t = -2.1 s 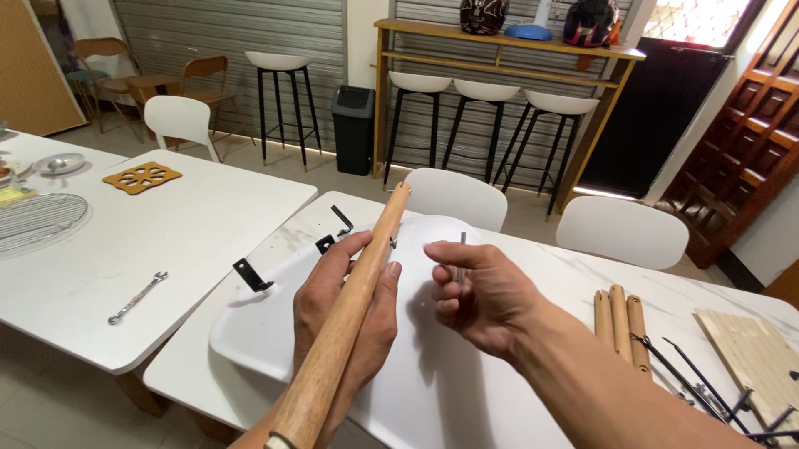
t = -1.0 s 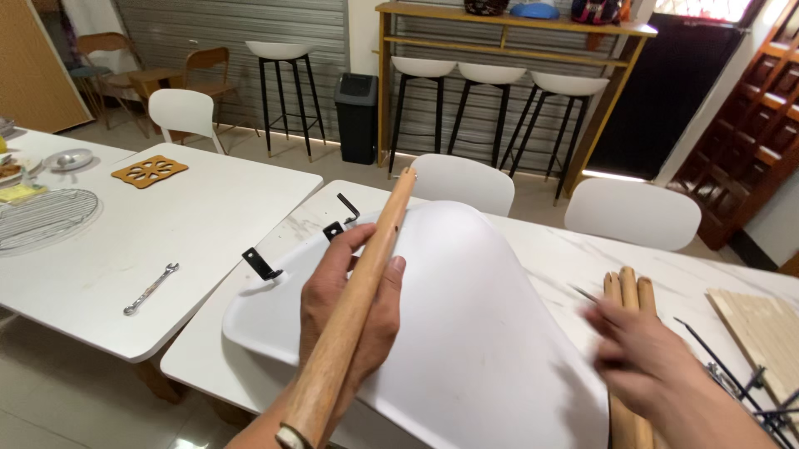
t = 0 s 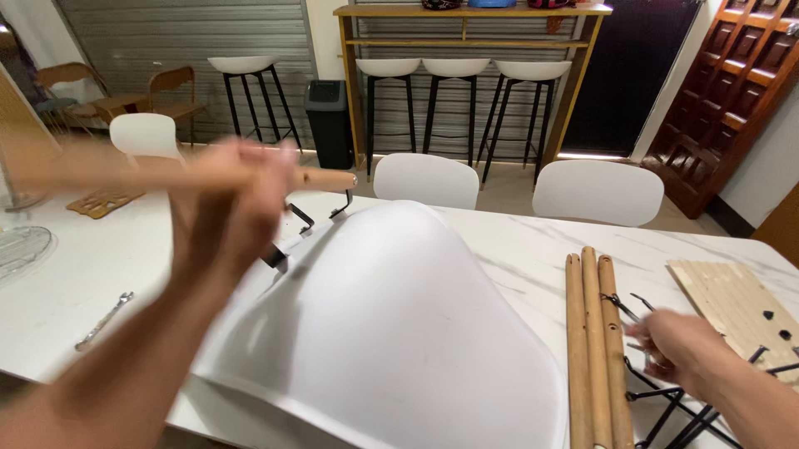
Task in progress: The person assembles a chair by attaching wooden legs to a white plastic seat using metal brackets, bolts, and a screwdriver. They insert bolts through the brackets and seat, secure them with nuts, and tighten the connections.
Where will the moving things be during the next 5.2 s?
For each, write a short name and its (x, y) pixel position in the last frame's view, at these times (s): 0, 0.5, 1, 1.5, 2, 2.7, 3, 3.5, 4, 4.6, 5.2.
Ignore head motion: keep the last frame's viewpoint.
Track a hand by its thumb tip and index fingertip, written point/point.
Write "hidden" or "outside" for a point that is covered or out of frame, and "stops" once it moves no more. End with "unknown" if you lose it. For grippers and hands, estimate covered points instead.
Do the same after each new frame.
wooden chair leg: (175, 175) (332, 75) (321, 75) (315, 77) (319, 77) (318, 79) (318, 79) stops
silver hex key: (633, 324) (488, 250) (404, 185) (405, 182) (393, 181) (393, 187) (396, 184) stops
left hand: (290, 156)/(281, 173) (376, 128)/(355, 144) (365, 144)/(357, 171) (366, 155)/(351, 175) (369, 152)/(356, 173) (369, 154)/(359, 177) (367, 152)/(357, 175) stops
right hand: (629, 325)/(636, 337) (492, 256)/(488, 268) (414, 193)/(417, 209) (413, 195)/(422, 208) (404, 180)/(410, 200) (404, 188)/(408, 202) (408, 177)/(407, 191) (413, 175)/(405, 177) (412, 177)/(407, 180) (413, 161)/(412, 148) (418, 165)/(414, 174)

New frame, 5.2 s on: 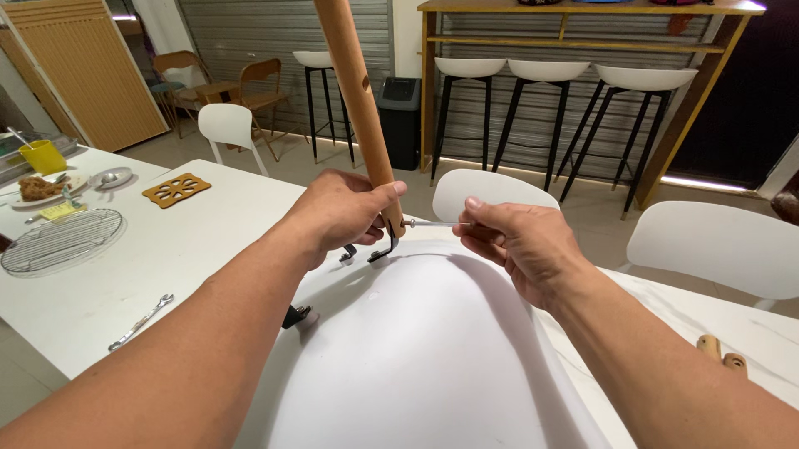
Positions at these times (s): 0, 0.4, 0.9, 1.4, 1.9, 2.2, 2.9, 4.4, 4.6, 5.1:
wooden chair leg: (353, 87) (355, 88) (354, 84) (352, 88) (353, 89) (351, 89) (335, 66) (686, 444) (666, 446) outside
silver hex key: (443, 224) (440, 228) (475, 251) (459, 204) (444, 206) (452, 205) (628, 320) outside outside outside
steel bolt: (409, 222) (410, 224) (409, 222) (407, 223) (406, 225) (405, 223) (549, 312) hidden hidden hidden
left hand: (401, 189)/(391, 208) (402, 187)/(392, 208) (401, 186)/(394, 210) (400, 187)/(392, 205) (400, 189)/(391, 208) (400, 189)/(390, 207) (385, 122)/(381, 134) outside outside outside
right hand: (471, 210)/(465, 218) (468, 244)/(463, 232) (472, 234)/(471, 220) (414, 212)/(417, 240) (409, 211)/(411, 243) (409, 214)/(413, 237) (567, 311)/(565, 335) outside/(694, 444) outside/(680, 436) outside

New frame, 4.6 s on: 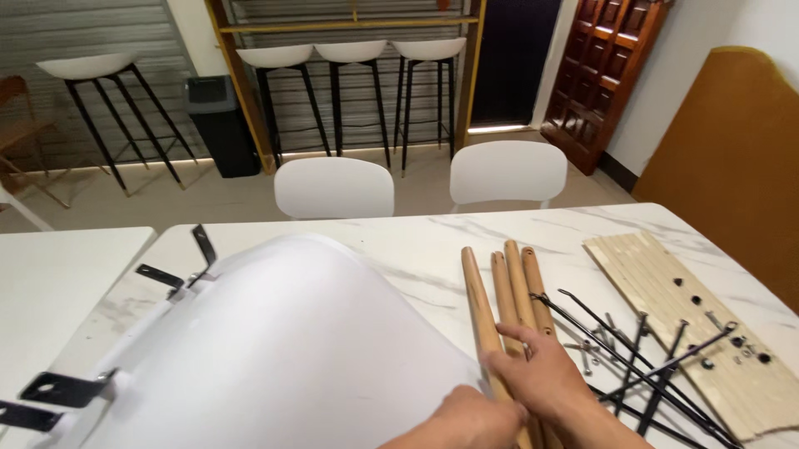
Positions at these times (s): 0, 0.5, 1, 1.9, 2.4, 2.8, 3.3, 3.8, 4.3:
wooden chair leg: (489, 339) (496, 347) (498, 344) (490, 365) (484, 381) (462, 385) (441, 373) (440, 319) (462, 346)
wooden chair leg: (507, 306) (507, 306) (507, 306) (507, 306) (507, 306) (508, 415) (472, 387) (504, 296) (561, 321)
wooden chair leg: (523, 299) (523, 299) (523, 299) (540, 363) (519, 365) (494, 365) (471, 343) (468, 300) (485, 306)
wooden chair leg: (541, 306) (541, 306) (541, 306) (558, 368) (546, 378) (517, 374) (491, 362) (487, 312) (520, 306)
silver hex key: (526, 348) (510, 394) (510, 391) hidden hidden hidden hidden hidden hidden
black metal cross brace: (649, 374) (649, 374) (649, 374) (649, 374) (649, 374) (649, 374) (586, 342) (613, 337) (634, 245)
left hand: (528, 419)/(489, 418) (475, 439)/(482, 432) (441, 400)/(440, 414) (444, 376)/(432, 366) (486, 365)/(475, 322) (478, 400)/(466, 374) (479, 382)/(465, 364) (495, 373)/(484, 347) (540, 315)/(519, 296)
right hand: (485, 353)/(502, 327) (492, 391)/(516, 357) (494, 391)/(519, 359) (565, 380)/(567, 358) (539, 392)/(549, 349) (510, 389)/(515, 353) (582, 352)/(590, 336) (600, 364)/(610, 367) (606, 247)/(601, 245)

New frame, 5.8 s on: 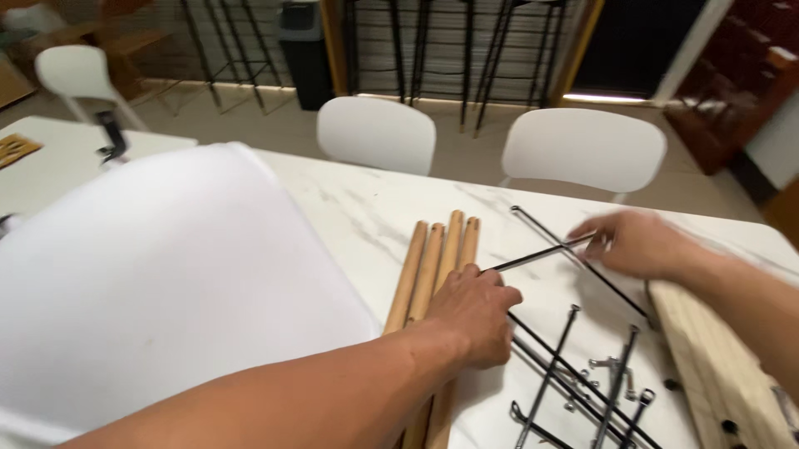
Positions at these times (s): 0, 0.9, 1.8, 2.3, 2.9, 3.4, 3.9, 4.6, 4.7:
black metal cross brace: (612, 402) (638, 332) (559, 254) (573, 260) stops
black metal cross brace: (549, 370) (549, 370) (549, 370) (537, 310) (584, 285) (603, 277) (569, 274) (581, 281) (581, 281)
black metal cross brace: outside outside outside outside outside outside outside outside (661, 408)
left hand: (500, 325)/(511, 307) (515, 303)/(503, 306) (490, 347)/(489, 322) (480, 303)/(480, 308) (530, 314)/(536, 311) (532, 280)/(539, 286) (483, 323)/(494, 308) (525, 401)/(531, 403) (539, 330)/(539, 321)
right hand: (579, 257)/(575, 241) (633, 390)/(641, 407) (593, 278)/(604, 265) (651, 438)/(652, 441) outside (657, 339)/(662, 338) (607, 325)/(615, 320) outside outside

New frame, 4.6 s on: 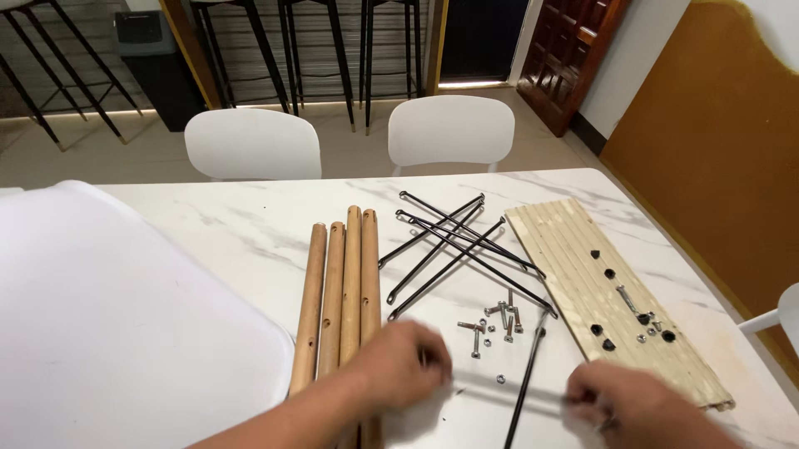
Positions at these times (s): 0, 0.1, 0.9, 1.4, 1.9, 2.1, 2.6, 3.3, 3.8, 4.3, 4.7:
white plastic chair seat: (106, 324) (106, 324) (106, 324) (106, 324) (106, 324) (106, 324) (106, 324) (106, 324) (106, 324) outside (5, 333)
silver hex key: hidden (639, 388) (578, 231) (503, 294) (519, 317) (525, 327) (542, 354) (482, 348) (266, 294) outside outside
black metal cross brace: (522, 397) (545, 342) (501, 183) (478, 262) (475, 276) (473, 280) (479, 289) stops
left hand: (444, 373)/(451, 372) (442, 305)/(442, 297) (446, 232)/(439, 220) (452, 328)/(461, 327) (425, 346)/(433, 331) (418, 335)/(427, 331) (421, 330)/(419, 324) (368, 425)/(369, 399) outside outside outside
right hand: (573, 410)/(576, 402) (590, 376)/(595, 366) (522, 230)/(505, 237) (467, 290)/(461, 298) (449, 299)/(446, 308) (447, 300)/(447, 316) (503, 359)/(500, 366) (490, 348)/(483, 362) (260, 306)/(274, 300) outside/(37, 349) outside

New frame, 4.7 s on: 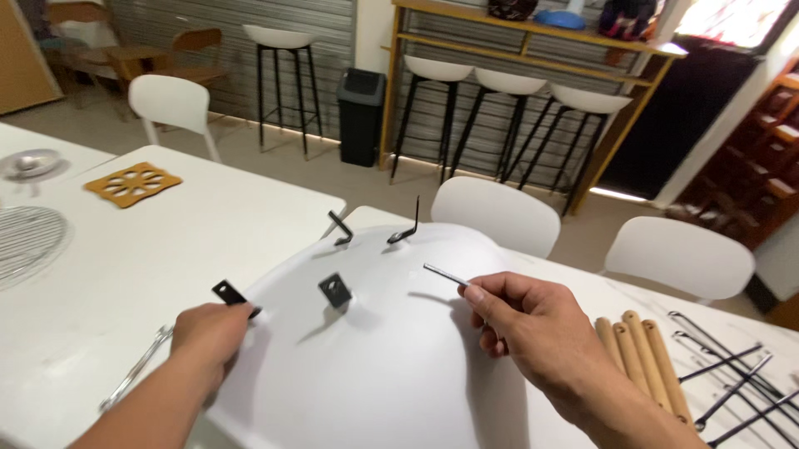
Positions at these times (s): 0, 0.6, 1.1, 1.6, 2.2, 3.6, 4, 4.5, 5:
white plastic chair seat: (381, 343) (404, 362) (439, 374) (406, 341) (407, 340) (396, 365) (415, 355) (423, 370) (440, 365)
silver hex key: (449, 277) (511, 344) outside (511, 381) (592, 439) outside outside stops
green and black screwdriver: hidden hidden hidden hidden (588, 448) (588, 448) (588, 448) (617, 430) outside
left hand: (247, 309)/(246, 326) (280, 326)/(281, 335) (277, 347)/(271, 362) (269, 360)/(266, 382) (283, 379)/(276, 406) outside outside outside outside
right hand: (469, 291)/(467, 310) (568, 401)/(568, 414) outside (556, 410)/(552, 419) outside outside (599, 428)/(605, 426) (591, 372)/(625, 367) outside

